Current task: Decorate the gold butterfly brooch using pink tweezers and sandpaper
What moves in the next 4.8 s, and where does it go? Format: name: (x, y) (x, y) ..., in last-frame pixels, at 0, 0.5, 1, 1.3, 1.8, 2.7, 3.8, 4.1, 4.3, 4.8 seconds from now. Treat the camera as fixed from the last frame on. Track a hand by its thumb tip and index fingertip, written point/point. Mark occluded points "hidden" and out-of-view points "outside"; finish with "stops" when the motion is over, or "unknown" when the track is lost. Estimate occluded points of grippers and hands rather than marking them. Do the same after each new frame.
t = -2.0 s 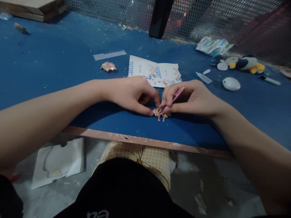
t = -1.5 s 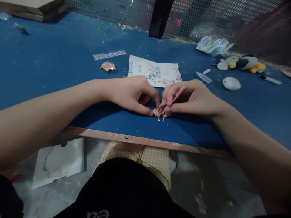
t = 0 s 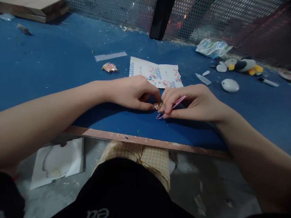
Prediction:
pink tweezers: (173, 107) (172, 107) (173, 113) (173, 112) (173, 112) (173, 110) (175, 88) stops
gold butterfly brooch: (159, 107) (159, 106) (160, 106) (159, 106) (159, 106) (159, 106) (164, 107) (165, 107) (165, 107) (164, 110)
right hand: (166, 118)/(167, 115) (163, 119)/(164, 116) (165, 122)/(162, 123) (166, 122)/(163, 123) (165, 121)/(164, 121) (164, 119)/(163, 120) (180, 77)/(175, 84) (191, 81)/(190, 84) (195, 83)/(190, 83) (220, 66)/(208, 67)

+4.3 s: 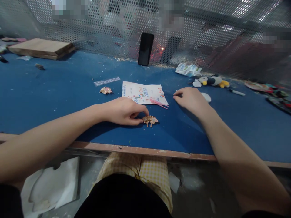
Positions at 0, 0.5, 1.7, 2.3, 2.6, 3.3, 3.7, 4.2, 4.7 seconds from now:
pink tweezers: (159, 104) (159, 104) (159, 104) (156, 105) (153, 102) (162, 99) (163, 98) (153, 120) (150, 120)
left hand: (140, 122)/(147, 118) (143, 124)/(148, 119) (137, 129)/(143, 133) (136, 121)/(137, 123) (143, 108)/(144, 105) (150, 104)/(148, 109) (147, 101)/(147, 105) (142, 98)/(141, 104) (140, 97)/(137, 106)
right hand: (176, 98)/(173, 98) (190, 86)/(183, 86) (175, 86)/(172, 87) (159, 106)/(161, 108) (155, 106)/(154, 107) (150, 104)/(152, 101) (154, 102)/(154, 100) (149, 128)/(147, 124) (147, 129)/(144, 126)

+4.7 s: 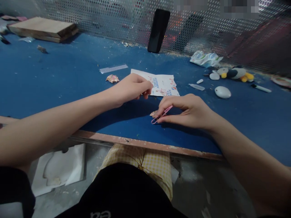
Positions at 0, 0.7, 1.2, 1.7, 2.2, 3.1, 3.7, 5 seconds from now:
left hand: (151, 87)/(148, 97) (151, 90)/(152, 98) (151, 90)/(151, 99) (152, 90)/(152, 100) stops

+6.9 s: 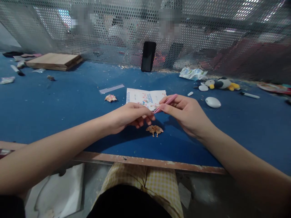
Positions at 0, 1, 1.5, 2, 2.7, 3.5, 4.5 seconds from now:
pink tweezers: (165, 104) (167, 103) (164, 111) (163, 117) stops
left hand: (154, 115)/(155, 121) (158, 113)/(157, 123) (145, 123)/(150, 121) (149, 134)/(153, 127) (150, 132)/(153, 128) stops
right hand: (158, 106)/(160, 106) (161, 104)/(161, 106) (156, 115)/(160, 115) (157, 123)/(161, 122) (156, 122)/(160, 123) (158, 123)/(159, 123) (157, 126)/(160, 125)

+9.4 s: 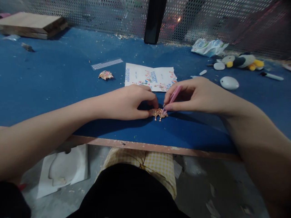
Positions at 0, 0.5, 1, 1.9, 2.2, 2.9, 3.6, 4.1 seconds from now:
left hand: (153, 113)/(157, 111) (152, 113)/(156, 111) (152, 112)/(156, 111) (150, 112)/(155, 111) (151, 112)/(153, 110) stops
right hand: (166, 109)/(168, 107) (165, 109)/(167, 105) (165, 109)/(169, 107) (160, 110)/(162, 103) (158, 112)/(160, 105) (159, 112)/(161, 107) (161, 109)/(162, 105) (161, 108)/(167, 104)

